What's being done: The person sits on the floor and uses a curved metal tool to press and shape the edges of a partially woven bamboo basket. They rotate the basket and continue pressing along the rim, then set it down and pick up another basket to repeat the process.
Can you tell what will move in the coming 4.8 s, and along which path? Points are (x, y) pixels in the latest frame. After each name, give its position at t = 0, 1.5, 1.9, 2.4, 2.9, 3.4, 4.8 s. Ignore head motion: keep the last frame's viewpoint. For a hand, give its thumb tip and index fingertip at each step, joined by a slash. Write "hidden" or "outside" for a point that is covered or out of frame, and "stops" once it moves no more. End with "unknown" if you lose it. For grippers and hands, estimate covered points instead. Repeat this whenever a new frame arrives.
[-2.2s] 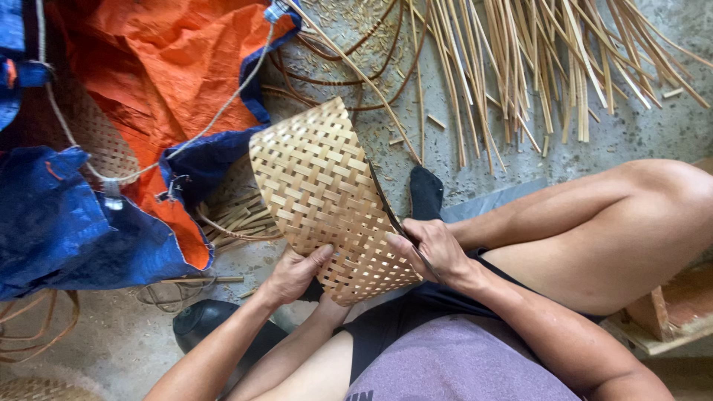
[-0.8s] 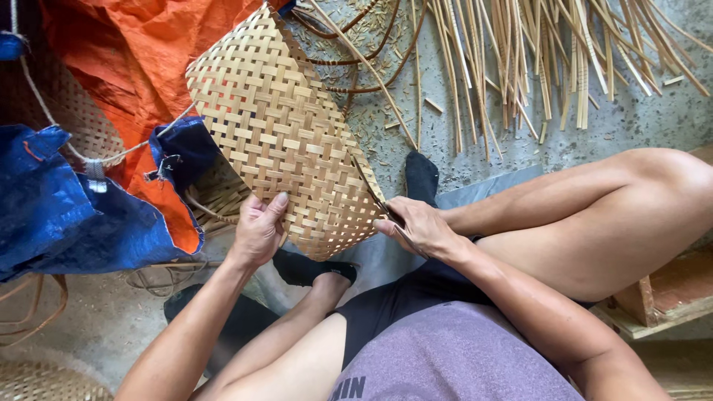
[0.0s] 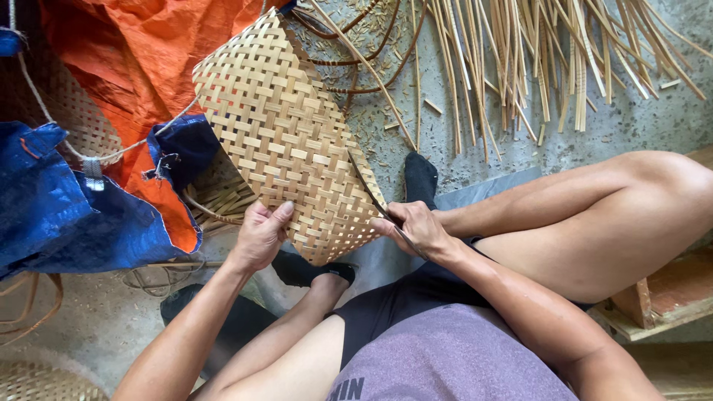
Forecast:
black metal scissors: (383, 212) (381, 198) (387, 196) (385, 196) (384, 186) (388, 183) (363, 207)
woven bamboo basket ring: (287, 143) (303, 151) (312, 151) (311, 151) (315, 157) (323, 159) (272, 160)
left hand: (288, 204)/(298, 198) (313, 223)/(321, 225) (317, 228)/(324, 231) (314, 228)/(322, 231) (320, 234)/(323, 246) (326, 241)/(329, 252) (257, 180)/(267, 170)
right hand: (374, 223)/(395, 225) (374, 208)/(389, 214) (378, 204)/(389, 205) (375, 205)/(397, 209) (373, 193)/(394, 202) (376, 187)/(393, 198) (356, 215)/(374, 217)

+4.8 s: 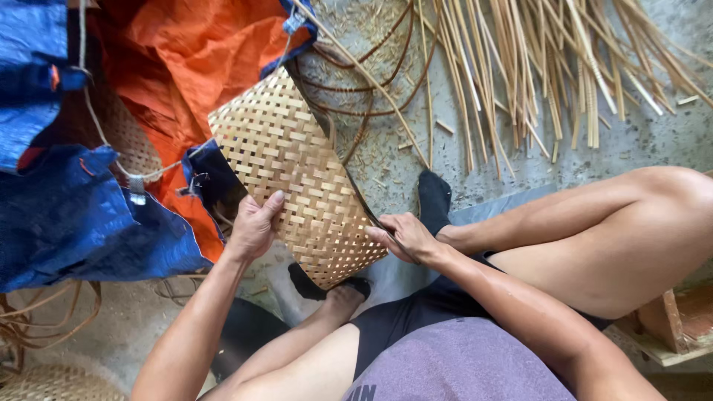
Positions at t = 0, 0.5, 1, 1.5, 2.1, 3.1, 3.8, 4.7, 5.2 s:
black metal scissors: (379, 225) (382, 223) (383, 214) (388, 213) (393, 207) (386, 235) (399, 227) (415, 238) (423, 241)
woven bamboo basket ring: (295, 178) (301, 178) (317, 187) (328, 194) (339, 202) (300, 204) (314, 189) (333, 204) (350, 211)
left hand: (280, 196)/(290, 187) (290, 200)/(301, 193) (303, 213)/(314, 206) (314, 224)/(325, 224) (331, 235)/(335, 244) (247, 216)/(260, 187) (295, 206)/(304, 187) (322, 234)/(337, 226) (340, 247)/(355, 246)
right hand: (372, 232)/(390, 235) (374, 230)/(392, 235) (376, 224)/(395, 228) (379, 218)/(398, 226) (382, 209)/(401, 220) (375, 253)/(389, 241) (388, 242)/(401, 228) (405, 253)/(426, 248) (412, 255)/(435, 255)

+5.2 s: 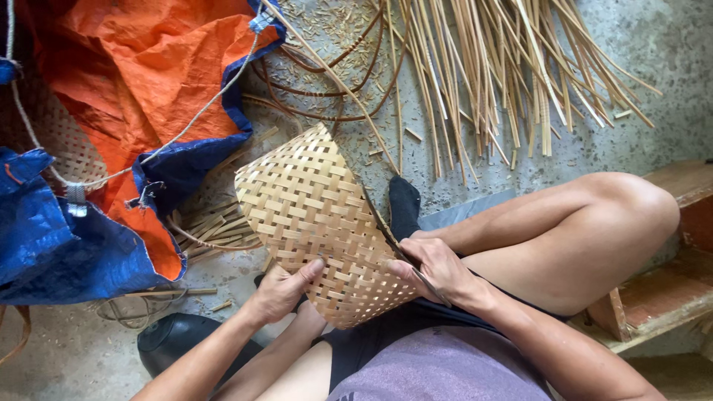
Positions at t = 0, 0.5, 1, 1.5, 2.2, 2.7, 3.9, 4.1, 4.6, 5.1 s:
black metal scissors: (401, 252) (410, 252) (393, 270) (364, 231) (366, 233) (366, 227) (359, 205) (360, 205) (363, 198) (384, 175)
woven bamboo basket ring: (323, 225) (333, 227) (310, 226) (254, 165) (261, 167) (268, 167) (295, 182) (299, 184) (306, 193) (300, 195)
left hand: (315, 264)/(329, 260) (328, 275)/(340, 279) (194, 298)/(265, 243) (268, 224)/(277, 208) (276, 229)/(288, 222) (283, 236)/(295, 230) (300, 252)/(312, 249) (303, 255)/(315, 249) (309, 266)/(317, 269) (298, 265)/(307, 255)
right hand: (392, 267)/(413, 265) (397, 257)/(422, 262) (397, 291)/(409, 277) (359, 243)/(378, 240) (357, 242)/(380, 244) (357, 236)/(378, 239) (354, 215)/(372, 223) (354, 212)/(370, 222) (357, 205)/(366, 218) (393, 194)/(371, 195)

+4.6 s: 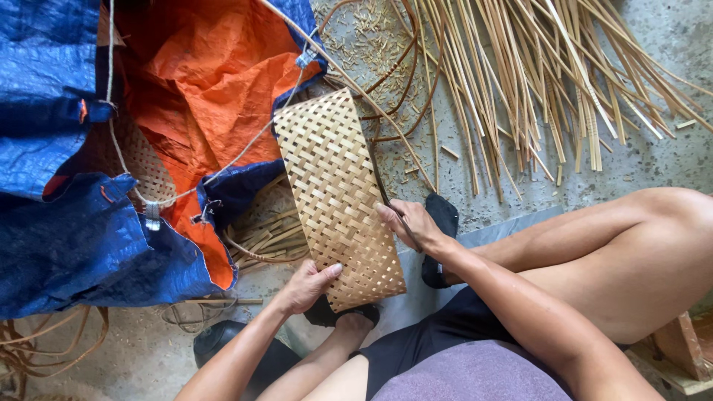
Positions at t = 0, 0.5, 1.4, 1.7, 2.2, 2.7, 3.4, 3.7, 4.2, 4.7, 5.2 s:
black metal scissors: (388, 204) (407, 182) (359, 190) (334, 157) (329, 157) (330, 153) (387, 75) (298, 102) (262, 119) (278, 95) (362, 16)
woven bamboo basket ring: (339, 200) (332, 202) outside outside hidden hidden hidden hidden hidden hidden hidden
woven bamboo basket ring: hidden hidden hidden hidden hidden hidden (241, 138) (244, 149) (248, 168) (249, 136) (230, 63)
blue and orange drawstring tarp bag: (136, 156) (136, 156) (136, 156) (136, 156) (136, 156) (136, 156) (136, 156) (136, 156) (14, 206) outside (72, 148)
left hand: (337, 268)/(346, 271) (325, 265)/(334, 257) outside (147, 214)/(160, 208) unknown
right hand: (381, 210)/(392, 223) (416, 200)/(396, 202) (347, 199)/(363, 200) (334, 170)/(346, 158) (335, 166)/(335, 146) (339, 162)/(340, 143) (364, 97)/(376, 99) (289, 134)/(294, 78) (267, 144)/(282, 117) (290, 125)/(304, 106) (315, 71)/(321, 59)

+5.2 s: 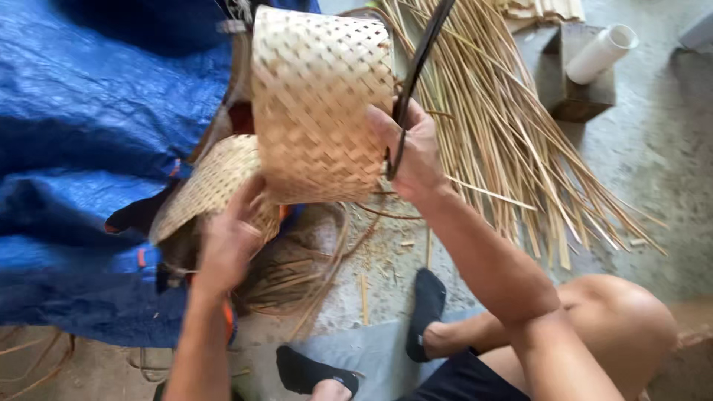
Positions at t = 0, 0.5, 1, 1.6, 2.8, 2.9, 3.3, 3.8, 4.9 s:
black metal scissors: (408, 89) (405, 91) (383, 185) (402, 193) (415, 165) (416, 162) (448, 160) (431, 189) (463, 154)
woven bamboo basket ring: (323, 106) (347, 134) (350, 187) (361, 192) (407, 165) (392, 165) (395, 172) (379, 173) (406, 176)
left hand: (249, 220)/(243, 182) (274, 177)/(285, 169) (310, 202)/(296, 196) (331, 215)/(321, 216) (339, 203)/(338, 208) (348, 197)/(351, 200) (350, 218)/(365, 214) (370, 235)/(370, 231) (360, 186)/(356, 174)
right hand: (375, 115)/(378, 111) (381, 113)/(377, 120) (371, 205)/(368, 205) (385, 204)/(392, 205) (445, 167)/(447, 162) (424, 178)/(428, 173) (430, 175)/(435, 176) (422, 201)/(425, 194) (439, 184)/(437, 180)

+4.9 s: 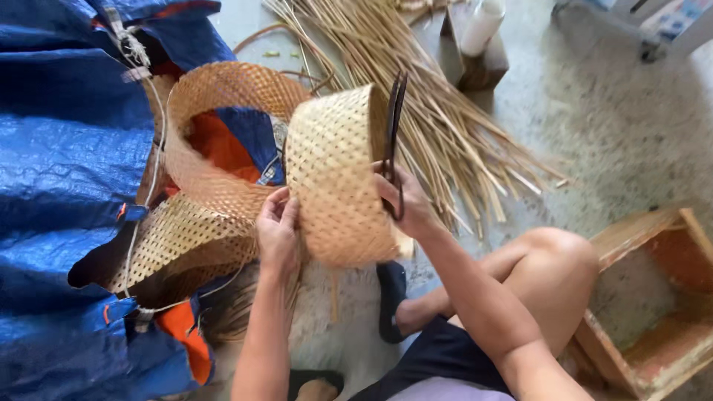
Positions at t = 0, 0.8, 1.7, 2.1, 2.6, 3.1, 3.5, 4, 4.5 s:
black metal scissors: (393, 145) (410, 203) (398, 190) (394, 196) (395, 194) (394, 207) (462, 189) (704, 125) (423, 192)
woven bamboo basket ring: (343, 178) (310, 150) (380, 214) (389, 221) (392, 228) (387, 244) (417, 183) (593, 67) (314, 259)
woven bamboo basket ring: (234, 139) hidden (282, 156) (292, 164) (293, 171) (300, 178) (206, 186) (110, 279) outside
woven bamboo basket ring: hidden hidden hidden hidden hidden hidden (311, 227) outside (282, 229)
left hand: (298, 200)/(293, 187) (225, 112)/(269, 105) (332, 218)/(323, 207) (338, 232)/(333, 223) (332, 239)/(326, 235) (338, 232)/(334, 233) (258, 218)/(256, 219) outside (71, 371)/(70, 322)
right hand: (376, 180)/(375, 175) (393, 224)/(407, 209) (389, 211)/(383, 207) (379, 202)/(379, 209) (387, 209)/(382, 205) (382, 214)/(378, 209) (460, 151)/(460, 145) (612, 153)/(638, 137) (387, 273)/(381, 241)

